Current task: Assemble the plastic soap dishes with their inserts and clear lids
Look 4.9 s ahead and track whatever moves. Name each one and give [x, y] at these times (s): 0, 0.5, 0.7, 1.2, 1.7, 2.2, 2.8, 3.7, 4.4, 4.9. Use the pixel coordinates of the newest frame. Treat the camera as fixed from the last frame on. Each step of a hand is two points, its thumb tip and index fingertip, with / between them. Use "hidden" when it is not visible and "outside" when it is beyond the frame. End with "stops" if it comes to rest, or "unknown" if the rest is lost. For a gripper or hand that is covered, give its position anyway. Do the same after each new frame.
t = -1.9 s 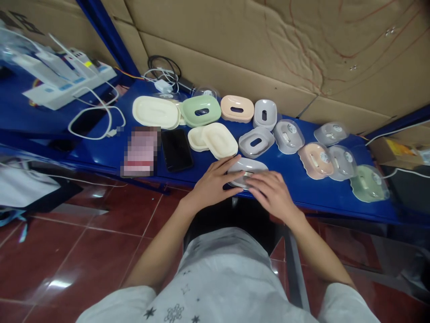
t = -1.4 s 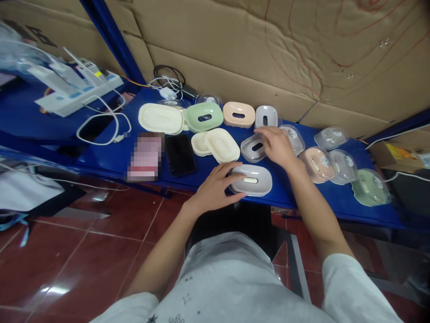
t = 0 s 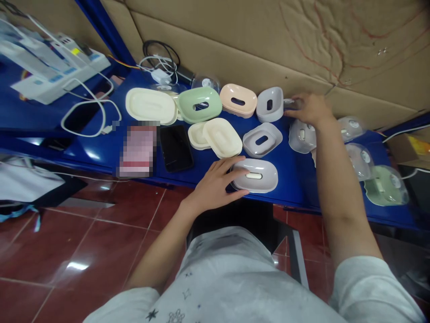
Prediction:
grey soap dish insert: [255, 176] [255, 173] [254, 175] [252, 173] [253, 174] [302, 162] stops
grey soap dish insert: [262, 140] [262, 140] [262, 140] [262, 140] [262, 140] [262, 140] [262, 140] [252, 168] [245, 162] [246, 159]
clear plastic lid: [293, 105] [279, 161] [260, 169] [254, 169] [255, 171] [304, 160] stops
cream soap dish base: [223, 137] [223, 137] [223, 137] [223, 137] [223, 137] [223, 137] [235, 166] [228, 173] [241, 174] hidden
left hand: [246, 191]/[249, 174] [248, 191]/[247, 156] [249, 192]/[243, 151] [248, 192]/[244, 159] [248, 193]/[246, 162] [237, 173]/[240, 161] [235, 189]/[246, 189] [235, 184]/[231, 155] [238, 175]/[234, 161] [239, 172]/[237, 160]
right hand: [284, 113]/[293, 99] [281, 177]/[291, 157] [267, 186]/[276, 168] [262, 188]/[266, 170] [262, 192]/[269, 174] [286, 193]/[307, 179] [273, 170]/[267, 157] [262, 139]/[255, 151] [247, 183]/[263, 144] [252, 176]/[254, 157]

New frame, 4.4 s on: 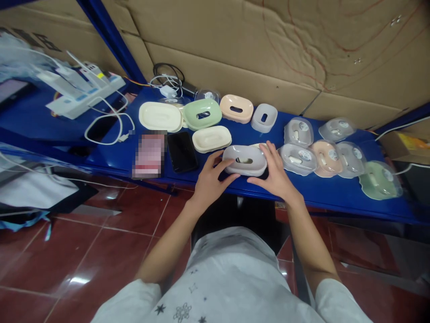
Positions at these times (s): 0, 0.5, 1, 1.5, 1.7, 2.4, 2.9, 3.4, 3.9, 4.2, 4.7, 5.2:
grey soap dish insert: [244, 161] [245, 158] [244, 162] [249, 159] [249, 157] [254, 159] [254, 160] [249, 159] [252, 158] [255, 158] [338, 120] [316, 124]
clear plastic lid: [207, 95] [207, 95] [207, 95] [210, 96] [213, 94] [252, 95] [255, 154] [250, 156] [253, 155] [256, 155] [339, 117] [316, 121]
left hand: [238, 173]/[234, 161] [239, 171]/[237, 160] [236, 171]/[237, 159] [209, 91]/[201, 86] [212, 88]/[205, 84] [248, 86]/[250, 79] [272, 145]/[274, 141] [247, 169]/[243, 147] [246, 170]/[242, 144] [245, 168]/[243, 145] [243, 166]/[244, 152] [233, 158]/[233, 149]
right hand: [247, 181]/[260, 144] [252, 174]/[253, 156] [249, 179]/[247, 164] [253, 174]/[252, 162] [254, 173]/[252, 161] [257, 172]/[283, 144] [260, 175]/[274, 152] [257, 172]/[261, 152] [257, 170]/[262, 152] [255, 174]/[264, 158] [328, 130]/[356, 115] [307, 134]/[325, 123]

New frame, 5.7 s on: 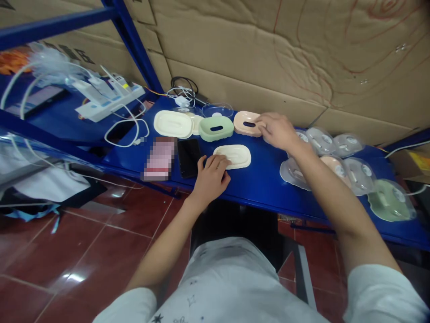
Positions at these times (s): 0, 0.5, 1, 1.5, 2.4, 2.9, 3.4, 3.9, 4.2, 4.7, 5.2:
green soap dish insert: [216, 128] [215, 132] [220, 141] [248, 151] [268, 149] [261, 162] [252, 166] [247, 166] [249, 166] [255, 165] [255, 168]
clear plastic lid: [218, 110] [218, 110] [218, 110] [218, 110] [218, 110] [218, 110] [218, 110] [218, 110] [221, 111] [239, 117] [254, 164]
cream soap dish base: [232, 156] [231, 161] [231, 161] [237, 171] [239, 164] [224, 131] stops
cream soap dish base: [196, 125] [196, 125] [196, 125] [218, 137] [232, 147] [234, 147] hidden hidden hidden hidden hidden
left hand: [226, 171]/[233, 164] [229, 174]/[232, 171] [228, 174]/[232, 172] [235, 183]/[235, 182] [230, 173]/[229, 170] [224, 150]/[229, 147] [239, 182]/[242, 167] [238, 174]/[237, 166] [221, 116]/[221, 112] [228, 110]/[230, 112] [258, 143]/[254, 152]
right hand: [261, 127]/[254, 122] [214, 127]/[211, 122] [200, 132]/[204, 135] [233, 147]/[232, 147] [266, 162]/[262, 153] [256, 174]/[252, 163] [247, 182]/[236, 173] [253, 180]/[248, 169] [254, 181]/[250, 170] [260, 179]/[277, 158] [260, 184]/[268, 166]

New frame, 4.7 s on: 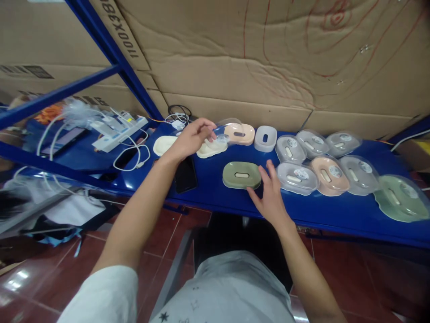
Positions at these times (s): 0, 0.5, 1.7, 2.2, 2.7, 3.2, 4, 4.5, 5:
green soap dish insert: [241, 175] [241, 178] [234, 163] [228, 158] [225, 162] [209, 125] [202, 131] stops
peach soap dish insert: [240, 134] [240, 134] [240, 134] [240, 134] [240, 134] [240, 134] [239, 134] [235, 151] [232, 164]
clear plastic lid: [226, 131] [241, 174] [234, 160] [227, 154] [225, 157] [209, 123] [202, 128] stops
cream soap dish base: [212, 147] [212, 147] [212, 147] [212, 147] [212, 147] [212, 147] [231, 169] [229, 169] hidden
left hand: [212, 128]/[216, 129] [239, 154]/[241, 162] [232, 174]/[225, 160] [223, 166]/[217, 154] [224, 172]/[213, 154] [209, 137]/[200, 119] [230, 180]/[235, 172] [224, 177]/[218, 155] [227, 176]/[226, 166]
right hand: [250, 188]/[259, 166] [248, 193]/[251, 175] [250, 187]/[251, 166] [248, 189]/[244, 181] [249, 189]/[245, 182] [248, 189]/[245, 183] [249, 154]/[241, 143] [245, 158]/[239, 154] [244, 175]/[235, 169]

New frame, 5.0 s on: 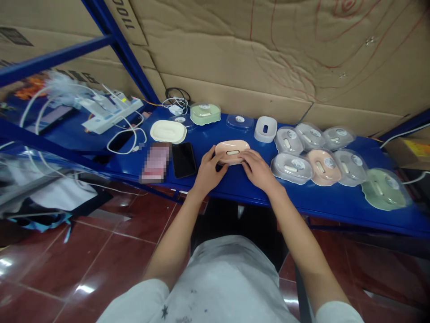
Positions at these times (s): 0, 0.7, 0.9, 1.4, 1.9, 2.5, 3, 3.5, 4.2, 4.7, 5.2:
grey soap dish insert: [265, 129] [265, 129] [265, 129] [265, 129] [265, 129] [261, 131] [248, 144] [248, 144] [243, 163] [243, 167] [240, 166]
peach soap dish insert: [232, 152] [234, 154] [233, 153] [231, 155] [230, 155] [222, 141] [247, 124] stops
clear plastic lid: [240, 122] [236, 121] [235, 127] [234, 153] [233, 152] [224, 138] [243, 121] stops
cream soap dish base: [168, 132] [168, 132] [168, 132] [168, 132] [168, 132] [168, 132] [172, 132] [200, 134] [242, 179] hidden hidden
left hand: [226, 164]/[225, 153] [228, 166]/[228, 155] [226, 166]/[227, 154] [228, 166]/[220, 144] [228, 166]/[222, 145] [224, 151]/[219, 137] [175, 135]/[176, 126] [197, 143]/[204, 137] [237, 177]/[241, 165] [237, 182]/[241, 173] [195, 129]/[190, 119]
right hand: [244, 163]/[235, 157] [237, 129]/[236, 113] [234, 137]/[235, 120] [237, 164]/[230, 147] [238, 162]/[231, 149] [250, 147]/[252, 134] [246, 155]/[246, 148] [246, 153]/[245, 148] [248, 177]/[242, 169] [242, 182]/[239, 175] [244, 180]/[241, 169]

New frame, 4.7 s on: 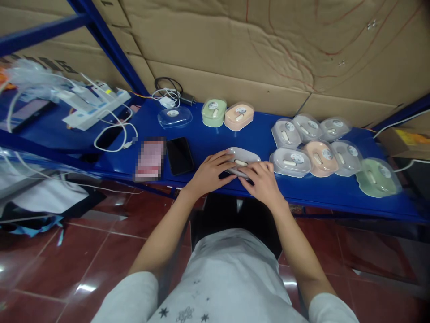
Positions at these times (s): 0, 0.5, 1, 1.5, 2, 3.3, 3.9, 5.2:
grey soap dish insert: [241, 161] [239, 161] [243, 161] [241, 159] [239, 159] [218, 145] stops
green soap dish insert: [214, 113] [214, 113] [214, 113] [214, 113] [214, 113] [217, 112] [225, 114] [233, 104]
peach soap dish insert: [239, 117] [239, 117] [239, 117] [239, 117] [239, 117] [239, 117] [239, 117] [273, 85]
clear plastic lid: [214, 109] [214, 109] [214, 109] [214, 109] [214, 109] [219, 106] hidden [200, 111]
clear plastic lid: [239, 113] [239, 113] [239, 113] [239, 113] [239, 113] [239, 113] [261, 95] hidden
clear plastic lid: [175, 117] [180, 118] [241, 142] [242, 155] [240, 155] [217, 142] stops
left hand: [236, 177]/[239, 167] [190, 124]/[184, 112] [238, 158]/[240, 139] [240, 169]/[245, 155] [239, 169]/[242, 156] [224, 121]/[219, 104] [225, 114]/[223, 102] [225, 108]/[230, 102]
right hand: [241, 177]/[237, 170] [243, 174]/[240, 163] [248, 171]/[271, 143] [247, 170]/[252, 149] [247, 171]/[251, 150] [262, 116]/[257, 108] [253, 117]/[252, 110] [265, 94]/[260, 103]

